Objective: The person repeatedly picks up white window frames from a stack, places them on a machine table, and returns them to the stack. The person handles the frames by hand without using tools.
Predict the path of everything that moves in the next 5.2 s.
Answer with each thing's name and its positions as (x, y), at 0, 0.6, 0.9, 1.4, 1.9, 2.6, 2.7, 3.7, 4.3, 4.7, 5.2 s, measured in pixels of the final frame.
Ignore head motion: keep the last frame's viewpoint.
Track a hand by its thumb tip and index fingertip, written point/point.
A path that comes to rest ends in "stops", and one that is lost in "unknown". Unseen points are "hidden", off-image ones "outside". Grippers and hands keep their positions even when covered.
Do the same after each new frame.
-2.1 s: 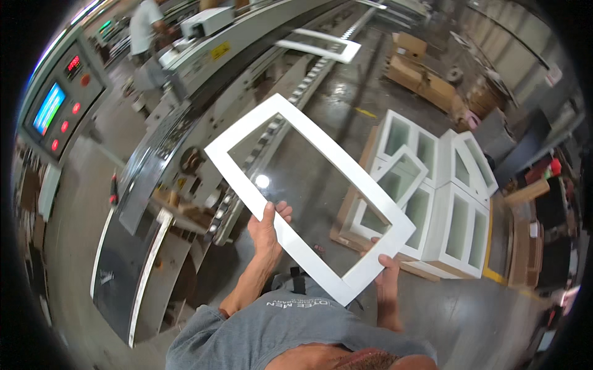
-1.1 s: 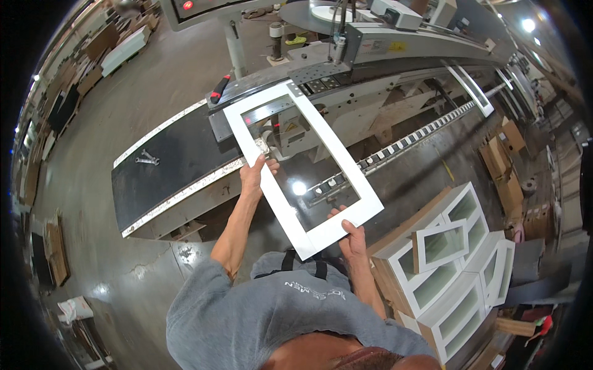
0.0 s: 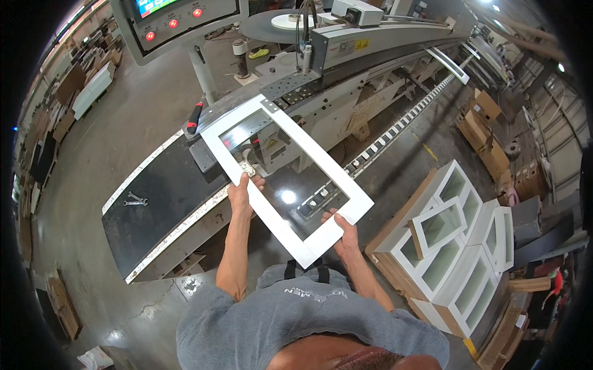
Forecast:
white glass-paned frame: (284, 174) (285, 175) (288, 174) (304, 167) (335, 150) (437, 77) stops
white glass-paned frame: (439, 228) (439, 228) (439, 228) (439, 228) (439, 228) (440, 220) (439, 220) (438, 226) (451, 231) (439, 213) (341, 199)
left hand: (246, 173)/(249, 175) (245, 174)/(247, 175) (249, 172)/(252, 175) (266, 158)/(268, 163) (302, 132)/(303, 138) (366, 201)/(363, 199) (364, 209)/(360, 208) (354, 227)/(352, 228) (373, 214)/(372, 214) (414, 193)/(409, 195) (308, 206)/(308, 207)
right hand: (337, 216)/(332, 211) (336, 217)/(332, 211) (341, 214)/(336, 209) (356, 200)/(351, 197) (385, 170)/(378, 169) (421, 240)/(409, 245) (421, 240)/(410, 243) (418, 247)/(412, 248) (446, 257)/(445, 254) (451, 281)/(448, 270) (406, 257)/(399, 241)

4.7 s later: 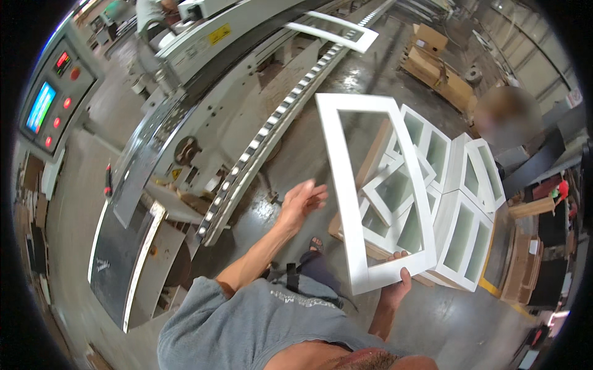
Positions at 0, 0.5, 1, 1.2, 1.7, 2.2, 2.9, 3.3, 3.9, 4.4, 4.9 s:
white glass-paned frame: (378, 185) (236, 214) (188, 210) (185, 206) (185, 205) (187, 203) (203, 190) (221, 171) (238, 139) (321, 40) (321, 40)
left hand: (309, 184)/(316, 183) (197, 234)/(201, 233) (157, 220)/(162, 217) (155, 215)/(160, 212) (154, 214)/(160, 213) (155, 214)/(160, 213) (160, 205)/(166, 205) (173, 180)/(179, 181) (190, 139)/(197, 143) (276, 224)/(274, 225) (269, 236)/(267, 236)
right hand: (405, 269)/(403, 253) (319, 263)/(314, 241) (240, 247)/(240, 231) (235, 242)/(235, 229) (233, 236)/(232, 229) (233, 235)/(231, 229) (244, 221)/(243, 217) (265, 190)/(261, 187) (318, 160)/(305, 162) (385, 210)/(374, 215) (389, 218)/(385, 218)

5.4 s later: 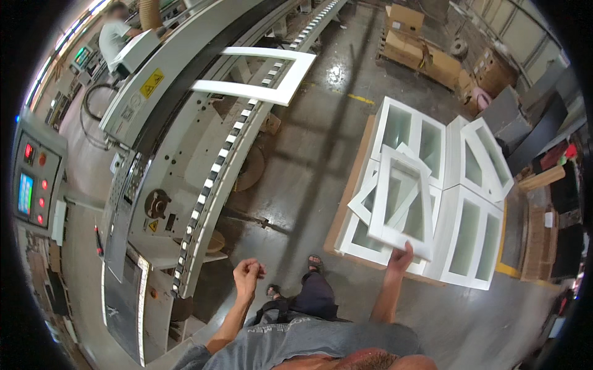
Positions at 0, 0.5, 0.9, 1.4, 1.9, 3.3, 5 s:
white glass-paned frame: (404, 202) (281, 247) (193, 281) (157, 272) (158, 268) (159, 265) (201, 162)
left hand: (257, 266)/(257, 263) (237, 266)/(247, 256) (172, 292)/(178, 289) (145, 280)/(150, 276) (144, 278)/(151, 274) (144, 278)/(150, 274) (167, 231)/(164, 228)
right hand: (404, 244)/(406, 236) (365, 321)/(360, 297) (273, 317)/(267, 294) (207, 301)/(206, 285) (207, 287)/(207, 279) (208, 286)/(207, 278) (351, 219)/(341, 225)

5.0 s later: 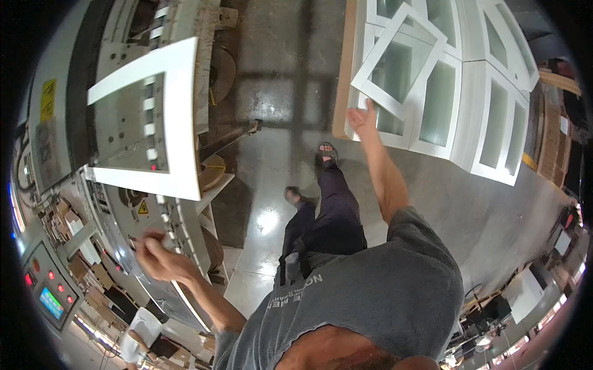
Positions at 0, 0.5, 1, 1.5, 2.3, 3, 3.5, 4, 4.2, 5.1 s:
white glass-paned frame: (400, 61) (401, 52) (403, 52) (406, 60) (415, 73) (398, 89) (415, 84) (293, 144) (221, 227) (170, 228)
left hand: (145, 232)/(143, 227) (266, 226)/(266, 224) (271, 227)/(272, 227) (270, 224)/(272, 224) (273, 218)/(273, 218) (374, 96)/(360, 88) (394, 120)/(389, 116) (262, 266)/(262, 237) (195, 294)/(196, 279) (156, 259)/(158, 252)
right hand: (363, 98)/(351, 106) (392, 93)/(386, 99) (394, 92)/(386, 97) (402, 101)/(398, 111) (413, 111)/(408, 120) (389, 123)/(385, 131) (401, 140)/(392, 128) (420, 185)/(415, 173) (361, 216)/(372, 182) (213, 262)/(217, 234)

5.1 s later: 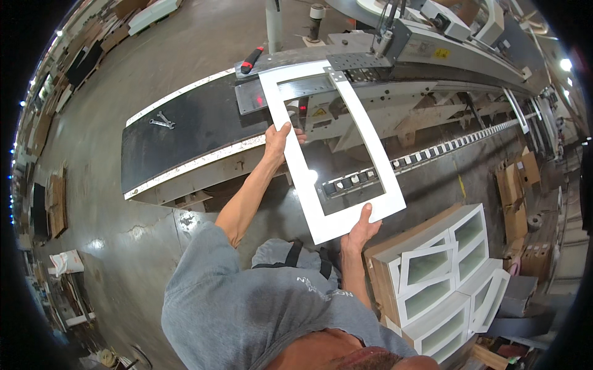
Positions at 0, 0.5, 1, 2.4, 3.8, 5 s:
white glass-paned frame: (332, 146) (338, 147) (365, 141) (507, 119) stops
white glass-paned frame: (428, 266) (428, 266) (428, 266) (432, 263) (452, 222) (324, 148)
left hand: (289, 123)/(291, 125) (290, 121)/(291, 127) (326, 112)/(325, 117) (371, 235)/(369, 234) (419, 269)/(418, 262) (283, 127)/(287, 129)

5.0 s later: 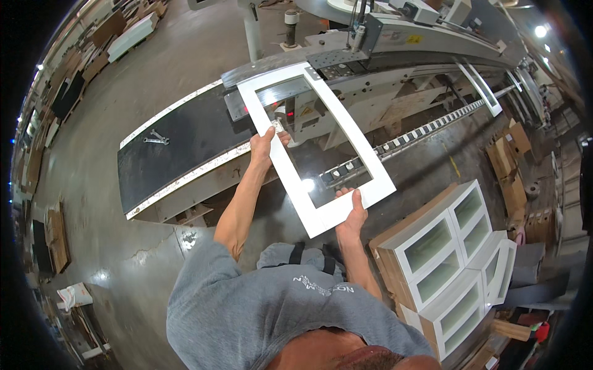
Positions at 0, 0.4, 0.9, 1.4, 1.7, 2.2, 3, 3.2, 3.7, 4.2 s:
white glass-paned frame: (315, 143) (316, 144) (319, 143) (326, 140) (336, 137) (374, 136) (426, 99) stops
left hand: (274, 128)/(278, 130) (273, 128)/(276, 131) (278, 127)/(282, 130) (288, 124)/(291, 128) (300, 118)/(301, 123) (342, 107)/(341, 114) (385, 108)/(382, 110) (388, 193)/(386, 198) (357, 262)/(353, 261) (387, 270)/(382, 269)
right hand: (359, 192)/(351, 191) (355, 191)/(350, 191) (360, 191)/(353, 191) (371, 187)/(363, 187) (382, 181)/(374, 181) (410, 168)/(404, 166) (414, 302)/(405, 301) (418, 323)/(408, 322) (432, 322)/(421, 325) (431, 333)/(430, 329)

